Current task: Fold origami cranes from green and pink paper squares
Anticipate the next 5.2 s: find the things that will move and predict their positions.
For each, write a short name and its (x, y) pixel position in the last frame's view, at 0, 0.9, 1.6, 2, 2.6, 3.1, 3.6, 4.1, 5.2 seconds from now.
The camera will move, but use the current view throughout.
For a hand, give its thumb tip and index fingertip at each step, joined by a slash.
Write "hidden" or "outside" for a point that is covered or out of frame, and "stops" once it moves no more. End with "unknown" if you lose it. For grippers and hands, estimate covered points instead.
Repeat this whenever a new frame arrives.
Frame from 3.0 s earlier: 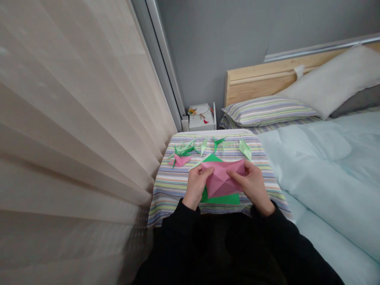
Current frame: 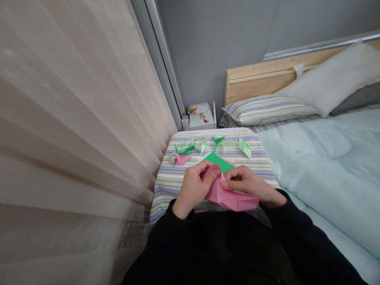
creased pink paper square: (230, 194) (221, 179) (217, 195) (219, 200) (223, 195) (222, 183) (231, 189) (232, 190) (228, 183)
left hand: (221, 172)/(219, 175) (215, 172)/(207, 169) (205, 162)/(203, 180) (210, 165)/(206, 182) (203, 161)/(206, 174) (206, 165)/(209, 173) (214, 173)/(211, 172) (216, 173)/(215, 171) (216, 176)/(215, 167)
right hand: (220, 185)/(229, 192) (230, 179)/(227, 179) (228, 188)/(221, 181) (228, 191)/(219, 191) (226, 184)/(228, 162) (231, 186)/(228, 175) (235, 181)/(231, 177) (237, 184)/(234, 176) (239, 172)/(235, 180)

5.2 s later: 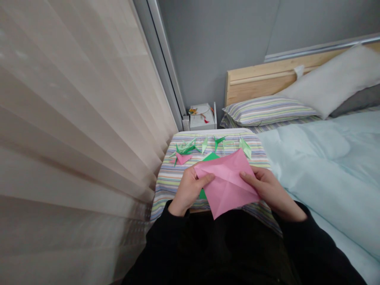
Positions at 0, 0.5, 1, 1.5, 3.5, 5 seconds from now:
creased pink paper square: (228, 182) (227, 184) (231, 192) (224, 186) (216, 157) (226, 169)
left hand: (217, 175)/(216, 166) (216, 172)/(216, 165) (227, 174)/(229, 178) (220, 165)/(218, 177) (207, 160)/(202, 152) (229, 171)/(222, 176)
right hand: (239, 171)/(235, 179) (241, 170)/(237, 178) (231, 173)/(235, 180) (235, 169)/(231, 171) (240, 168)/(239, 171) (231, 172)/(237, 174)

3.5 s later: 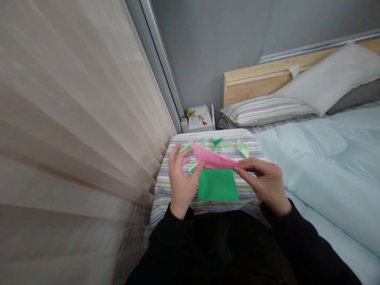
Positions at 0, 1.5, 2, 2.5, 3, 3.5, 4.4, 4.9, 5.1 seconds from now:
creased pink paper square: (212, 159) (222, 170) (223, 174) (223, 174) (220, 175) (219, 180) (221, 187) (240, 212) (240, 210)
left hand: (203, 162)/(198, 154) (225, 172)/(219, 177) (227, 172)/(220, 172) (223, 172)/(223, 173) (221, 173)/(220, 174) (223, 175)/(222, 177) (225, 176)/(221, 176) (224, 168)/(224, 171) (225, 168)/(225, 170)
right hand: (235, 169)/(235, 172) (226, 173)/(233, 175) (227, 170)/(235, 163) (228, 168)/(233, 164) (228, 171)/(236, 170) (228, 167)/(237, 157) (221, 167)/(225, 171) (221, 173)/(225, 185) (219, 174)/(224, 183)

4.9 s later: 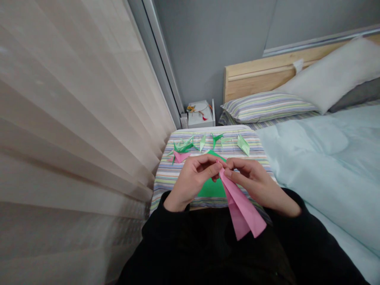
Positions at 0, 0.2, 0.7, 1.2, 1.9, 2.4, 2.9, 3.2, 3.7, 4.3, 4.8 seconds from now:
creased pink paper square: (242, 209) (242, 207) (240, 202) (233, 202) (232, 199) (231, 201) (229, 203) (229, 205) (228, 206) (231, 203) (235, 207)
left hand: (226, 164)/(226, 167) (228, 164)/(226, 167) (222, 160)/(224, 165) (218, 156)/(222, 163) (225, 162)/(225, 168) (220, 157)/(220, 163) (225, 164)/(222, 166) (224, 163)/(221, 165) (214, 154)/(211, 157) (225, 169)/(222, 173) (223, 162)/(217, 172)

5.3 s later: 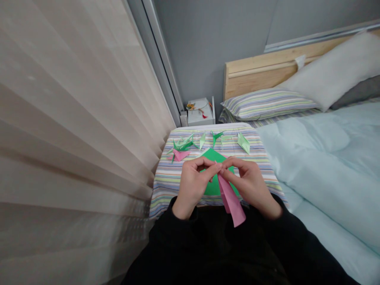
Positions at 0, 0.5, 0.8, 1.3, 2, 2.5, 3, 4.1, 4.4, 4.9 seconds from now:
creased pink paper square: (231, 200) (232, 201) (232, 202) (232, 203) (233, 183) (229, 193) (232, 192) (228, 195) (227, 196) (220, 186)
left hand: (224, 164)/(218, 172) (227, 165)/(220, 171) (224, 165)/(217, 170) (226, 167)/(222, 172) (216, 161)/(213, 164) (221, 171)/(215, 170) (221, 172)/(214, 172) (222, 178)/(221, 185) (222, 179)/(220, 185) (213, 178)/(207, 180)
right hand: (219, 169)/(220, 177) (219, 170)/(221, 179) (219, 171)/(221, 179) (219, 172)/(221, 179) (249, 148)/(242, 157) (220, 169)/(220, 174) (221, 170)/(221, 176) (221, 174)/(224, 180) (222, 173)/(223, 178) (231, 172)/(227, 161)

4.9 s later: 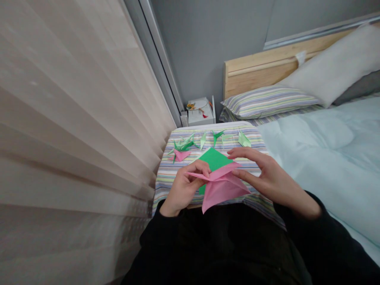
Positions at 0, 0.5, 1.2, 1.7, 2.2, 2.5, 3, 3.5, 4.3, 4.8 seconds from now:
creased pink paper square: (221, 185) (227, 204) (245, 227) (245, 227) (259, 249) (261, 248) (215, 219) (197, 132) (208, 141) (205, 143)
left hand: (214, 178)/(208, 180) (222, 187)/(218, 191) (215, 166)/(217, 163) (222, 177)/(225, 174) (255, 239)/(253, 223) (255, 232)/(252, 225) (216, 191)/(205, 177) (181, 128)/(183, 121) (206, 128)/(208, 137) (209, 130)/(207, 135)
right hand: (231, 171)/(228, 160) (221, 190)/(216, 189) (209, 175)/(215, 173) (219, 185)/(223, 184) (255, 228)/(257, 228) (271, 229)/(273, 230) (247, 212)/(242, 190) (215, 128)/(218, 128) (208, 129)/(210, 135) (205, 134)/(210, 139)

